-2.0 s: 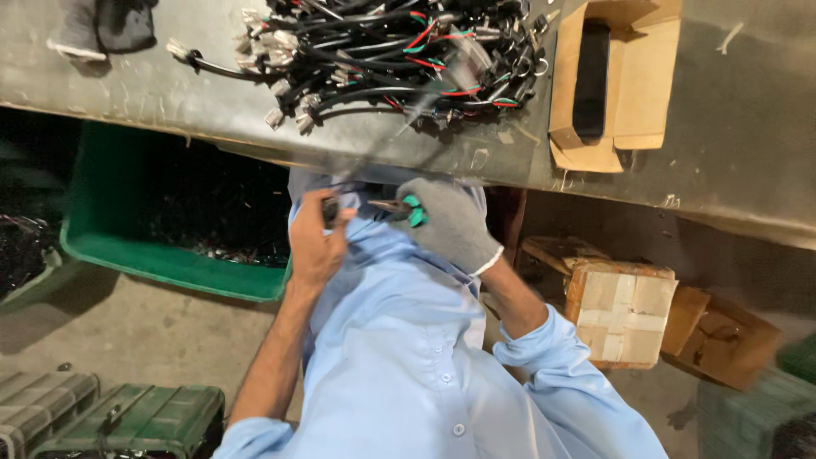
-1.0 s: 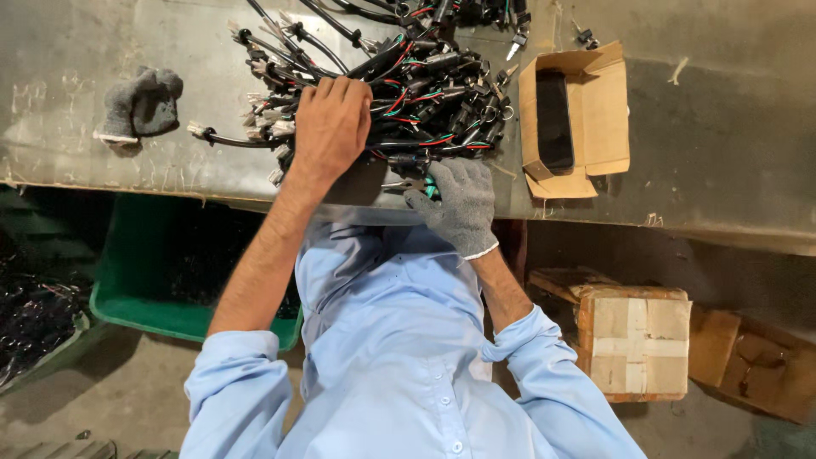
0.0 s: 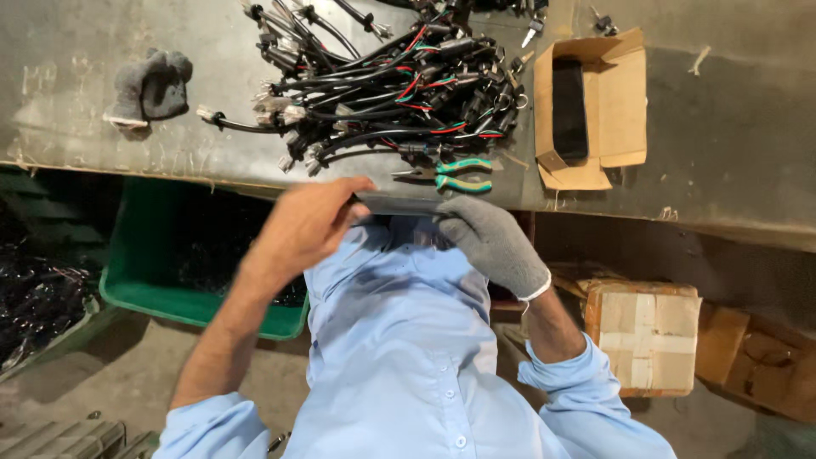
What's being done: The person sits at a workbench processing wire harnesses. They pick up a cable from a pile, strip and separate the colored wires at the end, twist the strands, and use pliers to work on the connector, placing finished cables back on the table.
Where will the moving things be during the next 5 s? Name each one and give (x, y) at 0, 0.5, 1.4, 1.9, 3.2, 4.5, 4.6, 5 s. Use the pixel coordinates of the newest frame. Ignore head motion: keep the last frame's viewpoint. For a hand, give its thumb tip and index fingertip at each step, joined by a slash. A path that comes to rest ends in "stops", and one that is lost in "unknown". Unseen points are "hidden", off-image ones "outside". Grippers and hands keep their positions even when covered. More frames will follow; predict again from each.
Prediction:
green-handled pliers: (444, 176) (444, 176) (444, 176) (444, 176) (444, 176) (444, 176) (442, 180) (448, 229)
black wire harness with switch: (414, 204) (409, 258) (475, 205) (468, 243) (483, 212) (441, 188) (437, 179) (452, 192)
left hand: (369, 209)/(372, 186) (401, 247)/(386, 243) (408, 255)/(414, 245) (400, 246)/(400, 258) (401, 251)/(401, 243) (396, 231)/(402, 227) (386, 225)/(390, 222) (401, 264)/(395, 238)
right hand: (439, 225)/(436, 209) (409, 261)/(404, 243) (426, 238)/(422, 239) (426, 268)/(420, 270) (424, 247)/(419, 237) (427, 236)/(436, 214) (435, 216)/(455, 179) (418, 228)/(414, 234)

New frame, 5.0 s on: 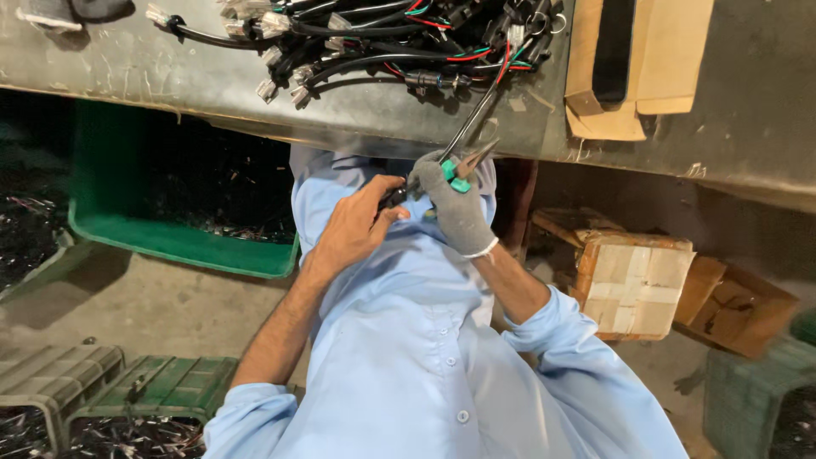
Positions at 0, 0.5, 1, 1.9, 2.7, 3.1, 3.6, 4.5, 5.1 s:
green-handled pliers: (458, 175) (418, 204) (429, 198) (419, 205) (425, 203) (437, 199) (426, 201) (447, 120) (447, 120)
black wire harness with switch: (465, 130) (456, 143) (456, 146) (451, 127) (455, 127) (470, 135) (452, 121) hidden hidden
black wire harness with switch: hidden hidden hidden hidden hidden hidden hidden (393, 51) (452, 49)
left hand: (402, 210)/(396, 181) (407, 210)/(396, 186) (403, 205)/(404, 189) (402, 197)/(389, 169) (410, 197)/(395, 167) (403, 194)/(408, 186) (412, 193)/(396, 174) (373, 79)/(368, 39) (409, 74)/(419, 57)
right hand: (424, 171)/(419, 177) (410, 210)/(414, 189) (423, 205)/(420, 187) (410, 214)/(422, 199) (413, 216)/(424, 202) (422, 202)/(423, 178) (407, 213)/(420, 193) (590, 32)/outside (574, 101)/(618, 55)

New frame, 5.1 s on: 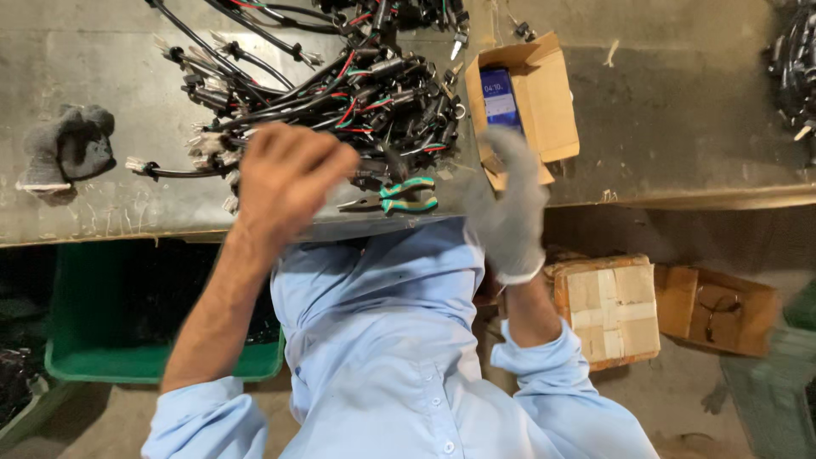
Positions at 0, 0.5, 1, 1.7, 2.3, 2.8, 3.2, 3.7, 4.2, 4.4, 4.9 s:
green-handled pliers: (389, 199) (389, 199) (389, 199) (389, 199) (389, 199) (389, 199) (389, 199) (386, 199) (383, 273) (383, 266) (385, 264)
black wire harness with switch: (370, 150) (412, 218) (371, 262) (345, 264) (446, 227) (446, 212) (430, 201) (403, 185) (402, 205) stops
left hand: (341, 174)/(344, 161) (389, 266)/(393, 254) (319, 270)/(311, 246) (247, 260)/(235, 261) (367, 269)/(370, 260) (382, 271)/(387, 258) (387, 271)/(388, 257) (354, 250)/(357, 239) (365, 278)/(355, 261) (362, 278)/(354, 263) (358, 270)/(353, 256)
right hand: (473, 169)/(492, 132) (434, 198)/(415, 207) (389, 272)/(379, 261) (377, 280)/(372, 263) (392, 255)/(386, 249) (386, 276)/(388, 260) (388, 269)/(398, 251) (388, 243)/(402, 203) (371, 282)/(372, 256) (377, 272)/(369, 248) (375, 273)/(379, 259)

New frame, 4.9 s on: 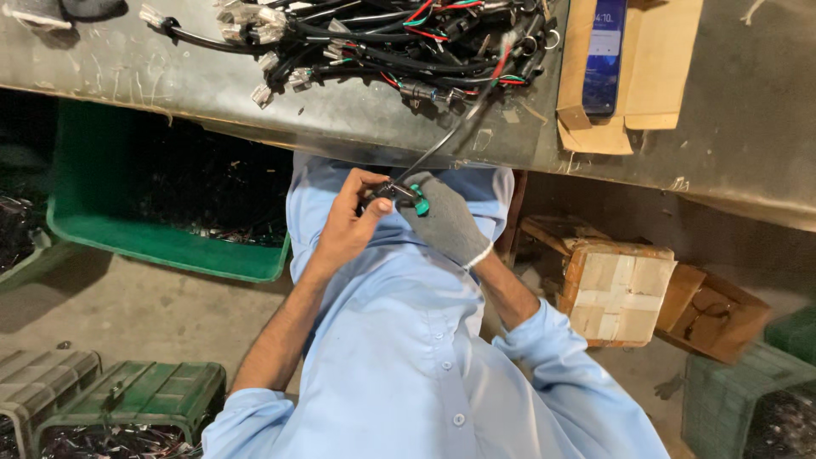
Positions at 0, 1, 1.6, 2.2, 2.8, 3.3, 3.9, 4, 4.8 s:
green-handled pliers: (417, 200) (405, 202) (417, 200) (454, 129) (467, 121) (460, 124) stops
black wire harness with switch: (450, 134) (439, 131) (444, 131) (189, 206) hidden hidden hidden hidden hidden
black wire harness with switch: hidden hidden hidden hidden (432, 19) (444, 125) (411, 192) (417, 202) (475, 171)
left hand: (390, 200)/(385, 183) (387, 195)/(373, 167) (388, 187)/(391, 180) (264, 174)/(205, 164) (448, 15)/(434, 3) (421, 123)/(412, 106) (371, 171)/(350, 167) (394, 192)/(377, 184) (393, 196)/(399, 180)
right hand: (404, 207)/(412, 193) (395, 214)/(408, 194) (397, 207)/(407, 188) (431, 141)/(455, 102) (462, 128)/(488, 107) (479, 140)/(502, 102) (418, 213)/(417, 192) (416, 215)/(411, 189) (456, 172)/(440, 175)

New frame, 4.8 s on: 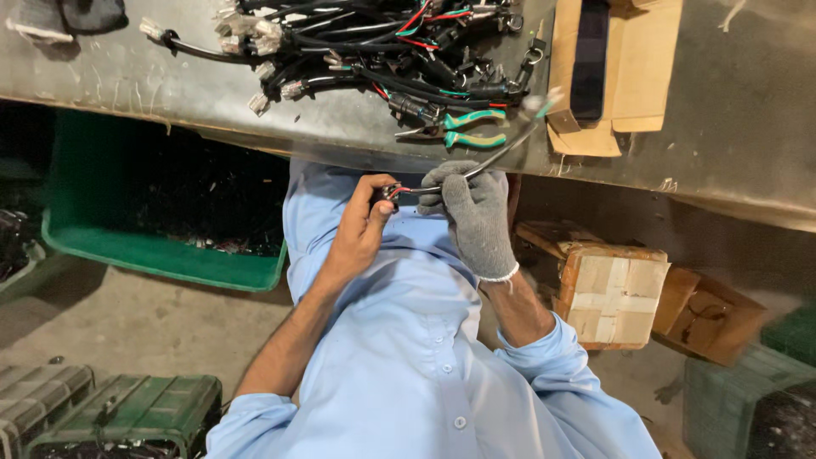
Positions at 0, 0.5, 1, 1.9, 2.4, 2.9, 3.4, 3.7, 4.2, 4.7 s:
green-handled pliers: (453, 130) (453, 130) (453, 130) (455, 176) (408, 205) (413, 205) (410, 212) (409, 209) (403, 202) (415, 203)
black wire harness with switch: (469, 175) (484, 165) (492, 162) (448, 136) (441, 143) (432, 135) (432, 136) (433, 134) (434, 139) (445, 142)
left hand: (389, 201)/(394, 186) (399, 207)/(389, 191) (400, 208)/(403, 194) (395, 197)/(386, 164) (389, 212)/(381, 193) (386, 202)/(373, 182) (390, 205)/(372, 180) (389, 203)/(370, 177) (387, 197)/(373, 170) (386, 191)/(388, 187)
right hand: (450, 176)/(435, 179) (431, 198)/(424, 184) (404, 214)/(415, 197) (442, 169)/(464, 149) (399, 210)/(400, 185) (403, 216)/(406, 197) (398, 225)/(411, 211) (396, 223)/(406, 207) (394, 214)/(409, 199) (394, 210)/(402, 191)

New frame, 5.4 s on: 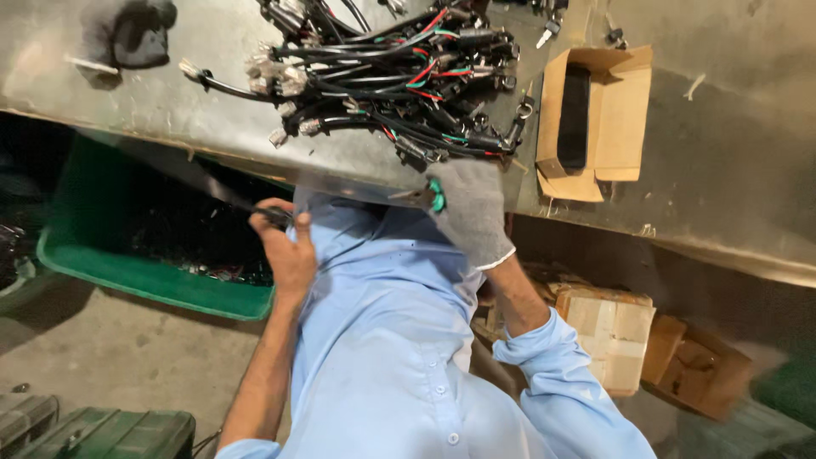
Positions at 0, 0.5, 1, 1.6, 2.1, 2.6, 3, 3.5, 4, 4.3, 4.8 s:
green-handled pliers: (433, 195) (438, 174) stops
black wire harness with switch: hidden (352, 66) outside (483, 170) (490, 213) (425, 216) (412, 217) (440, 186) (476, 196) (474, 191) (470, 187)
left hand: (308, 208)/(278, 196) (351, 89)/(346, 62) outside (428, 245)/(408, 176) (398, 207)/(405, 216) (363, 207)/(353, 183) (356, 184)/(340, 186) (376, 233)/(355, 176) (396, 236)/(397, 231) (403, 245)/(409, 230) (415, 244)/(417, 228)
right hand: (424, 203)/(431, 177) (422, 183)/(443, 164) (425, 176)/(447, 154) (472, 182)/(456, 171) (451, 218)/(441, 214) (438, 232)/(429, 216) (423, 237)/(421, 222) (426, 218)/(421, 221) (410, 234)/(411, 219) (405, 245)/(414, 232) (419, 239)/(422, 228)

